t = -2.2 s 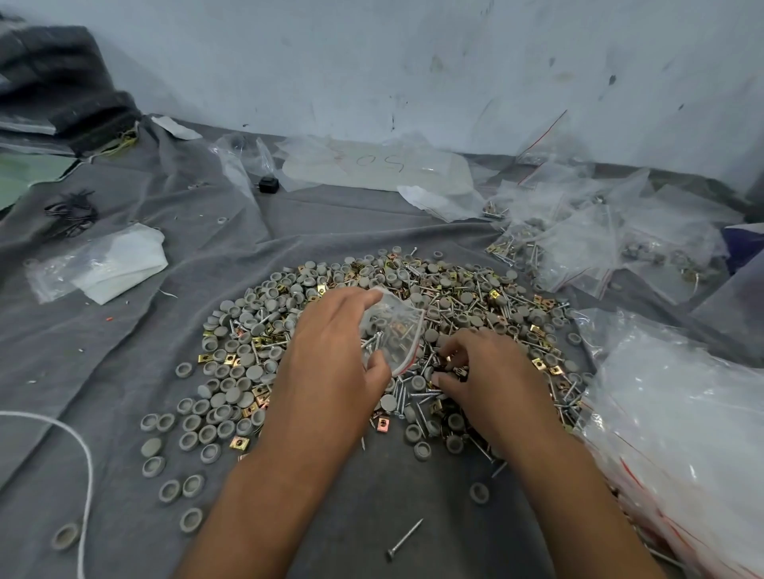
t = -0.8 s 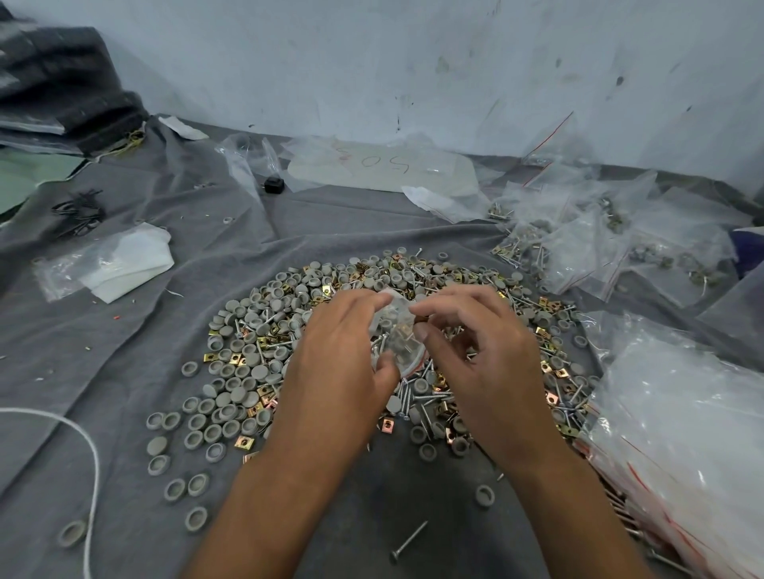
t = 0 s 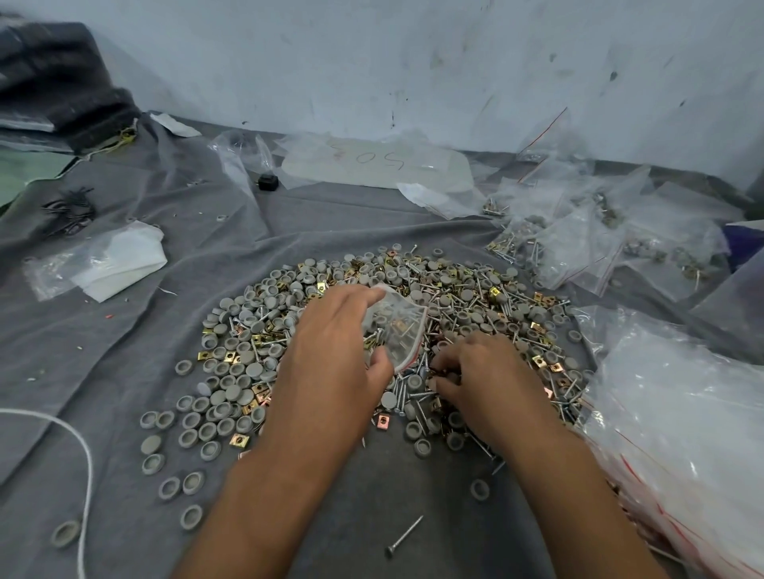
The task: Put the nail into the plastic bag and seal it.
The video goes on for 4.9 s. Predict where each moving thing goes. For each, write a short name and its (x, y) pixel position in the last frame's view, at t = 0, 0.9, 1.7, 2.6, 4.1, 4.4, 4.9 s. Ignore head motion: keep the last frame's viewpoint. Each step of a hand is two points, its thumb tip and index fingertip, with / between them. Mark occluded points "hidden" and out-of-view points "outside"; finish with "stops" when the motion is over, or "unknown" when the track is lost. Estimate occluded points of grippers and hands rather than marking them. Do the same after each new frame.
right hand: (429, 371)/(430, 359) (428, 322)/(444, 313) (410, 310)/(408, 296) (427, 369)/(431, 362) (441, 305)/(443, 303) (419, 313)/(432, 307) (442, 314)/(448, 307)

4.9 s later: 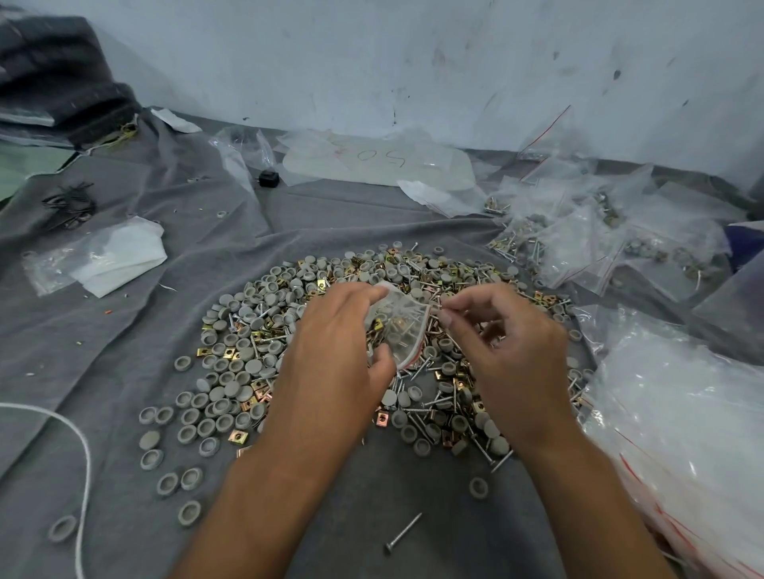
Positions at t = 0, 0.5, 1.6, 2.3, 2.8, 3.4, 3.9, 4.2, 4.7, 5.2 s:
clear zip bag with red strip: (399, 326) (389, 308) (405, 318) (423, 323) (424, 330) (417, 350) (431, 345) (429, 344) (497, 234) (622, 226)
left hand: (388, 346)/(388, 284) (391, 307)/(394, 280) (357, 277)/(344, 258) (368, 279)/(360, 272) (405, 294)/(368, 270) (415, 311)/(365, 277) (386, 291)/(402, 245) (379, 289)/(402, 252) (315, 231)/(346, 210) (296, 236)/(329, 221)
right hand: (442, 311)/(448, 305) (453, 282)/(446, 286) (475, 277)/(465, 274) (471, 282)/(489, 261) (460, 293)/(479, 260) (424, 310)/(457, 249) (501, 282)/(463, 259) (483, 288)/(464, 263) (529, 143)/(537, 126) (650, 254)/(654, 247)

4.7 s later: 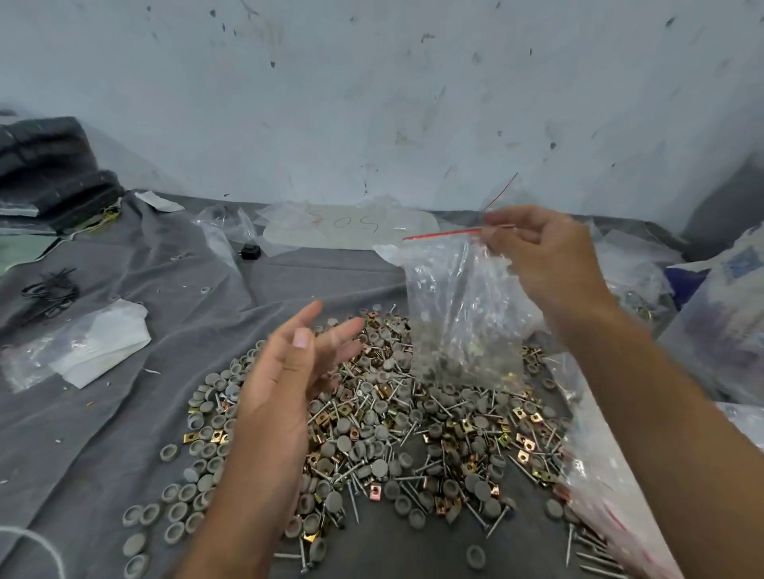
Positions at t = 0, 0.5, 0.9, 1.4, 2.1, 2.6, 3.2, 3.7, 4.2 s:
clear zip bag with red strip: (463, 310) (572, 287) (581, 291) stops
clear zip bag with red strip: hidden hidden (668, 490) (686, 468) (392, 413) (363, 395) (387, 404) (377, 394) (376, 396)
handful of grey plastic caps: hidden hidden hidden hidden hidden hidden hidden (405, 501) (381, 492)
left hand: (304, 329)/(330, 301) (288, 336)/(315, 312) (328, 351)/(350, 316) (361, 358)/(384, 339) (343, 362)/(347, 351) (356, 355)/(310, 324) (353, 401)/(371, 404) (382, 421)/(374, 370) (379, 424)/(374, 370)
right hand: (481, 229)/(486, 217) (600, 306)/(603, 300) (654, 487)/(645, 479) (665, 388)/(679, 360) (471, 323)/(434, 332) (435, 381)/(430, 358) (417, 403)/(438, 383) (384, 512)/(381, 476) (368, 482)/(376, 464)

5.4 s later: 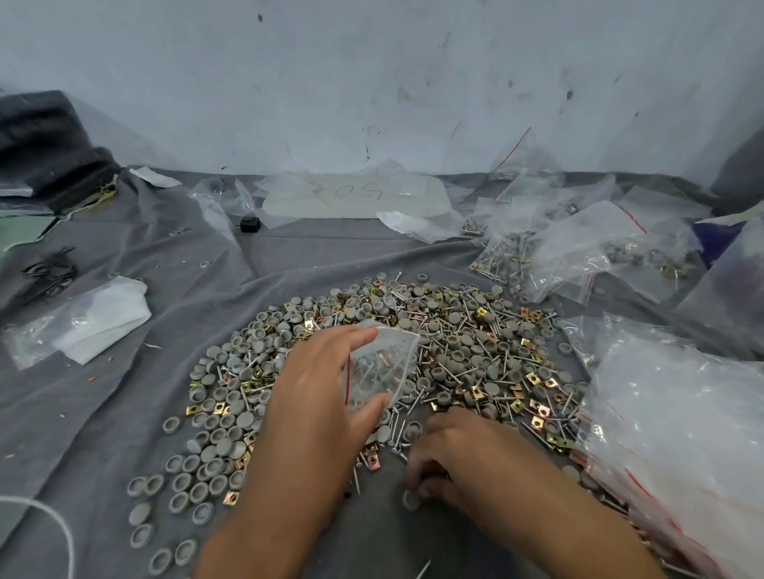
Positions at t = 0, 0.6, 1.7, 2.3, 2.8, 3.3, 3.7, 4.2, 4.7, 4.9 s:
clear zip bag with red strip: (381, 364) (377, 372) (347, 351) (344, 350) (347, 351) (348, 352) (358, 354) (377, 363) stops
handful of grey plastic caps: (415, 494) (400, 369) hidden hidden hidden hidden hidden hidden hidden hidden
handful of grey plastic caps: hidden hidden hidden (357, 456) (358, 465) (377, 477) (419, 377) (408, 333) (392, 334) (388, 339)
left hand: (388, 406)/(373, 331) (396, 407)/(382, 333) (353, 391)/(336, 324) (353, 384)/(336, 318) (355, 383)/(337, 321) (357, 382)/(339, 320) (365, 388)/(350, 323) (387, 396)/(370, 335) (390, 394)/(374, 332) (391, 391)/(374, 329)
right hand: (404, 487)/(393, 475) (389, 381)/(391, 360) (362, 422)/(358, 404) (352, 445)/(336, 427) (360, 467)/(338, 444) (359, 482)/(356, 474) (419, 379)/(412, 378) (405, 338)/(407, 330) (390, 339)/(395, 334) (388, 346)/(396, 334)

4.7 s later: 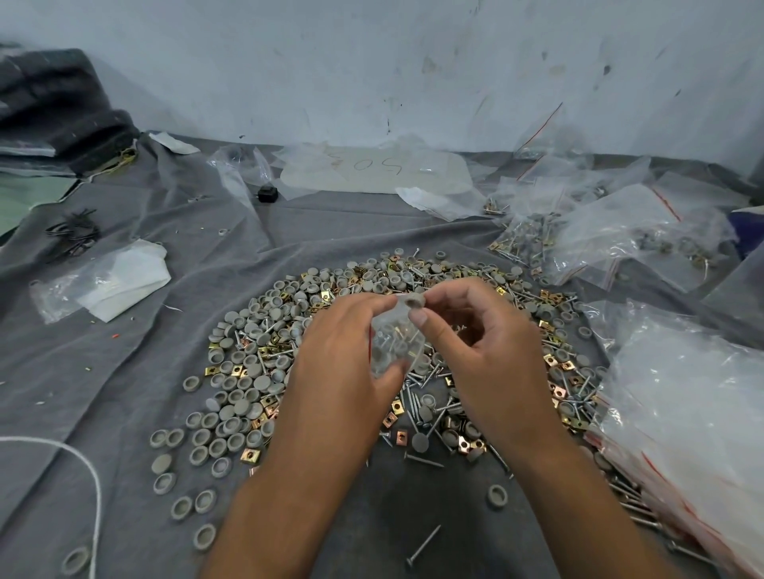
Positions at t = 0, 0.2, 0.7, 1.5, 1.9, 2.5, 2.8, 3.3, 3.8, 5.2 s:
clear zip bag with red strip: (395, 334) (392, 334) (380, 316) (380, 316) (382, 317) (386, 318) (384, 318) (394, 329) (394, 329) (384, 314)
small bunch of steel nails: hidden hidden hidden hidden (417, 411) (415, 405) (415, 423) (421, 285) (419, 282) hidden
left hand: (409, 364)/(395, 302) (409, 361)/(395, 298) (386, 347)/(368, 284) (385, 346)/(367, 286) (390, 344)/(371, 284) (390, 345)/(375, 286) (392, 344)/(374, 285) (405, 360)/(387, 292) (406, 358)/(387, 291) (376, 340)/(371, 281)
right hand: (413, 308)/(418, 303) (410, 316)/(418, 304) (435, 359)/(432, 353) (424, 410)/(431, 408) (416, 400)/(437, 417) (417, 402)/(418, 395) (413, 414)/(407, 393) (423, 292)/(425, 278) (413, 296)/(410, 288) (377, 418)/(373, 408)

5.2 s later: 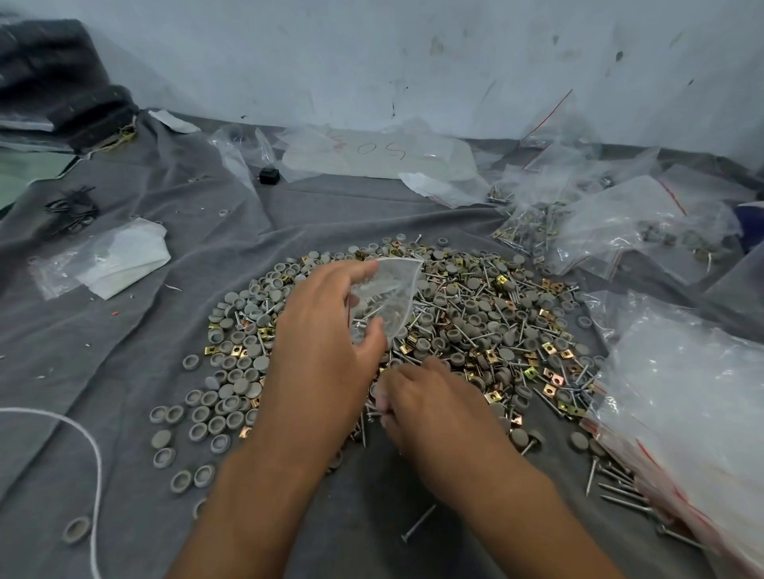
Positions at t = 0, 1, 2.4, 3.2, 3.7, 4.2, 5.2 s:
clear zip bag with red strip: (386, 296) (394, 305) (387, 299) (387, 300) (393, 305) (389, 303) (396, 312)
small bunch of steel nails: (376, 412) (420, 270) hidden hidden hidden hidden hidden
left hand: (376, 322)/(374, 263) (396, 329)/(390, 268) (381, 325)/(377, 266) (380, 326)/(377, 266) (390, 329)/(384, 271) (383, 331)/(380, 268) (395, 334)/(391, 272)
right hand: (375, 400)/(371, 390) (419, 290)/(430, 288) (382, 400)/(378, 396) (386, 403)/(385, 406) (439, 284)/(437, 267) (398, 366)/(400, 359) (425, 295)/(426, 284)

